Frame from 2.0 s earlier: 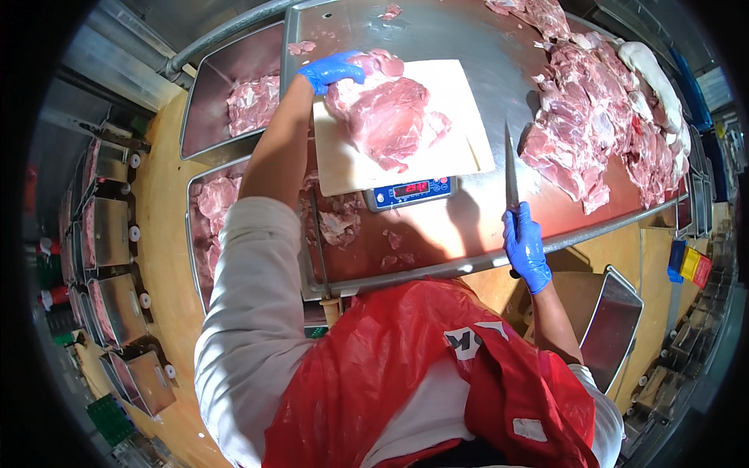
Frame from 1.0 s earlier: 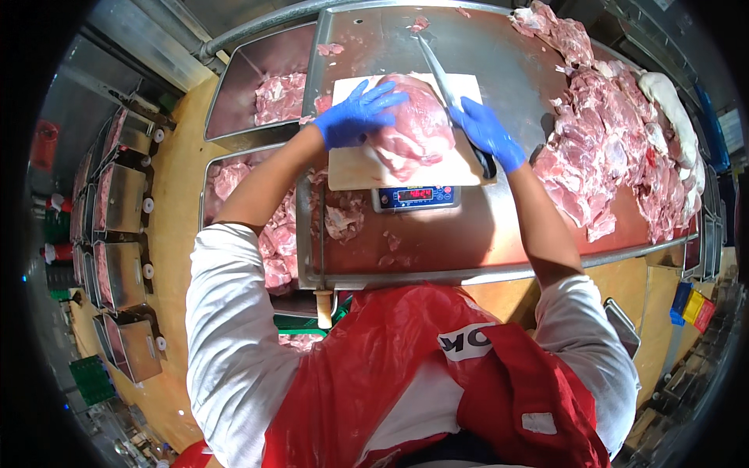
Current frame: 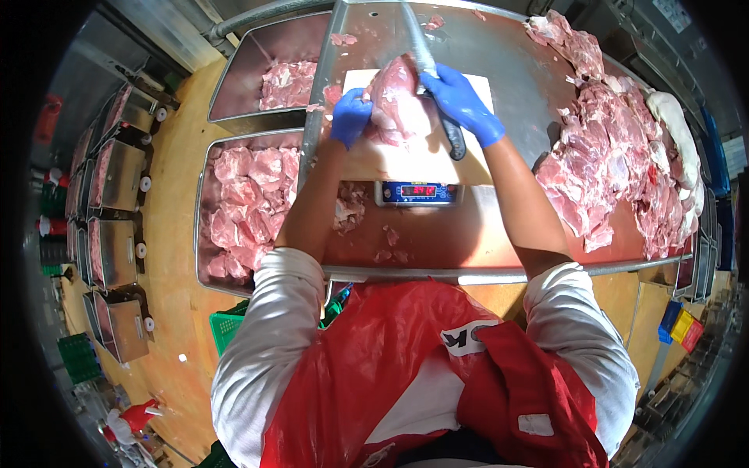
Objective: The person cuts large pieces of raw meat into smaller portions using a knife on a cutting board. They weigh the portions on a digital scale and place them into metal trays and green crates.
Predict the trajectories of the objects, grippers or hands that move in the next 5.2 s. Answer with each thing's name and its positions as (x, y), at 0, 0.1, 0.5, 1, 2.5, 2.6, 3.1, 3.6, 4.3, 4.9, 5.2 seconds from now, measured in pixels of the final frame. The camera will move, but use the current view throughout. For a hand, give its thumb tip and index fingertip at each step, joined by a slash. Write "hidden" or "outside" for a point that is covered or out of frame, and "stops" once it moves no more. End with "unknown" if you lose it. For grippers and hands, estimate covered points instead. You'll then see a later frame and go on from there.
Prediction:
long knife with black handle: (431, 80) (459, 83) (462, 105) (433, 88) (401, 138) (409, 163) (422, 131) (393, 124) (435, 191) (400, 134) (398, 140)
large piece of raw pork: (400, 103) (408, 102) (412, 103) (411, 112) (413, 117) (408, 116) (411, 125) (426, 120) (422, 122) (443, 114) (433, 119)
pork trimming: hidden hidden hidden hidden hidden hidden hidden hidden (363, 134) (381, 125) (374, 124)
left hand: (370, 103)/(372, 94) (369, 104)/(370, 105) (432, 123)/(414, 106) (407, 98)/(404, 86) (369, 90)/(365, 90) (350, 96)/(349, 93) (351, 120)/(351, 103) (383, 123)/(381, 118) (333, 113)/(330, 110) (374, 129)/(372, 124) (368, 135)/(371, 134)
right hand: (424, 75)/(422, 74) (447, 76)/(439, 76) (456, 103)/(447, 100) (431, 86)/(434, 101) (395, 143)/(404, 135) (416, 185)/(420, 175) (423, 153)/(428, 151) (386, 138)/(396, 133) (443, 205)/(448, 196) (387, 157)/(389, 154) (395, 159)/(398, 150)

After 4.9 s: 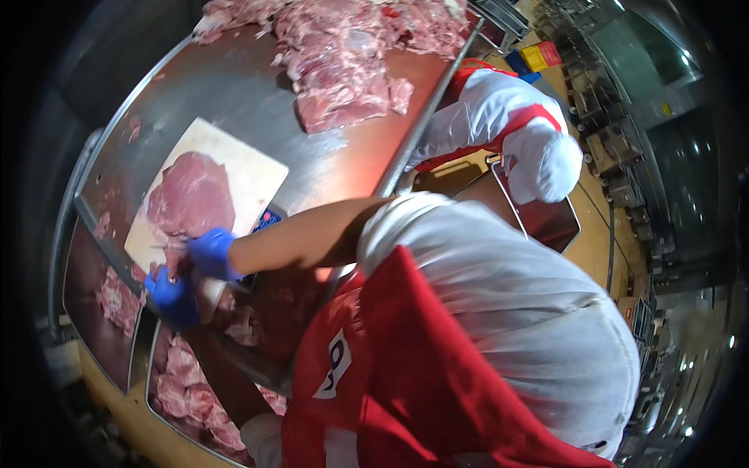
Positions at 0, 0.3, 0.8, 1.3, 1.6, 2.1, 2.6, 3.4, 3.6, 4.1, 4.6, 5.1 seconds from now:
long knife with black handle: (193, 247) (198, 251) (260, 243) (231, 252) (179, 266) (280, 158) (169, 175) (161, 178) (171, 177) (206, 244) (243, 188) (219, 226)
large piece of raw pork: (191, 198) (191, 210) (204, 206) (195, 213) (203, 211) (203, 211) (188, 216) (189, 222) (179, 232) (174, 213) (165, 214) (168, 212)
pork trimming: (177, 262) (174, 267) (91, 332) hidden hidden hidden hidden hidden hidden hidden hidden hidden
small pork trimming: hidden hidden (180, 264) (190, 269) (197, 305) hidden hidden hidden hidden hidden hidden hidden
left hand: (178, 270)/(173, 270) (181, 278)/(181, 275) (79, 335)/(76, 330) (183, 273)/(172, 266) (183, 300)/(175, 298) (105, 237)/(101, 234) (163, 227)/(163, 220) (185, 262)/(160, 263) (195, 263)/(182, 253) (205, 256)/(201, 256) (213, 248)/(198, 239) (220, 249)/(210, 246)
right hand: (207, 271)/(206, 266) (213, 264)/(207, 256) (284, 244)/(272, 232) (257, 273)/(241, 254) (211, 280)/(209, 272) (277, 162)/(276, 168) (166, 184)/(173, 187) (156, 188)/(167, 184) (177, 184)/(185, 176) (228, 244)/(225, 237) (264, 194)/(258, 184) (240, 220)/(233, 215)

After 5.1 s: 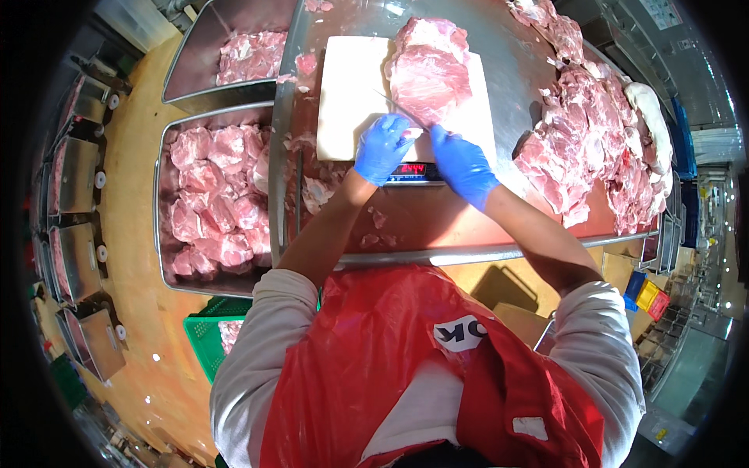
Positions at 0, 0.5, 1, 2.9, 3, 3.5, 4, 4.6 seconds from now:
long knife with black handle: (425, 128) (455, 142) (474, 146) (521, 156) (522, 161) (456, 108) (482, 131) (417, 108)
left hand: (406, 137)/(406, 126) (446, 162)/(440, 136) (409, 115)/(411, 101) (244, 4)/(237, 2) (246, 9)/(241, 8) (400, 117)/(389, 114) (383, 134)/(383, 135) (399, 119)/(386, 126)
right hand: (441, 145)/(442, 137) (468, 159)/(468, 150) (493, 163)/(492, 156) (519, 167)/(517, 169) (517, 169)/(514, 172) (465, 118)/(466, 113) (500, 140)/(495, 130) (432, 125)/(431, 111)

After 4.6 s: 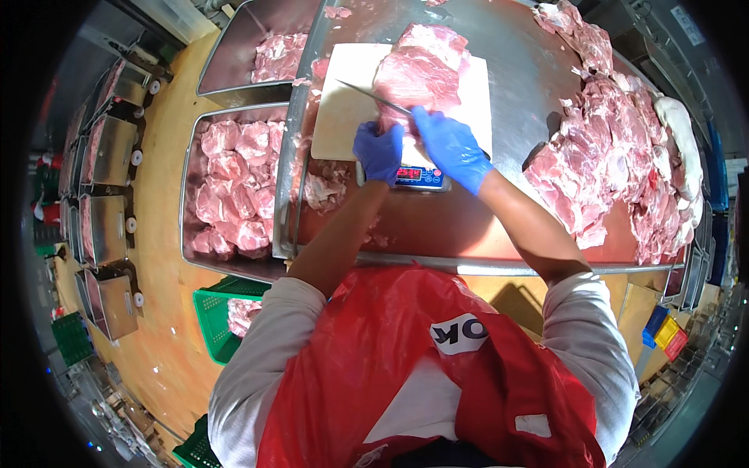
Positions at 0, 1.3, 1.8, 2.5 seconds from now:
long knife with black handle: (407, 113) (504, 58) (432, 40) (464, 107)
large piece of raw pork: (423, 76) (427, 77) (404, 83) (409, 109)
left hand: (397, 125)/(386, 132) (390, 91)/(375, 74) (385, 110)/(365, 91) (377, 94)/(375, 70)
right hand: (423, 131)/(422, 117) (491, 43)/(484, 48) (437, 35)/(429, 46) (455, 104)/(450, 100)

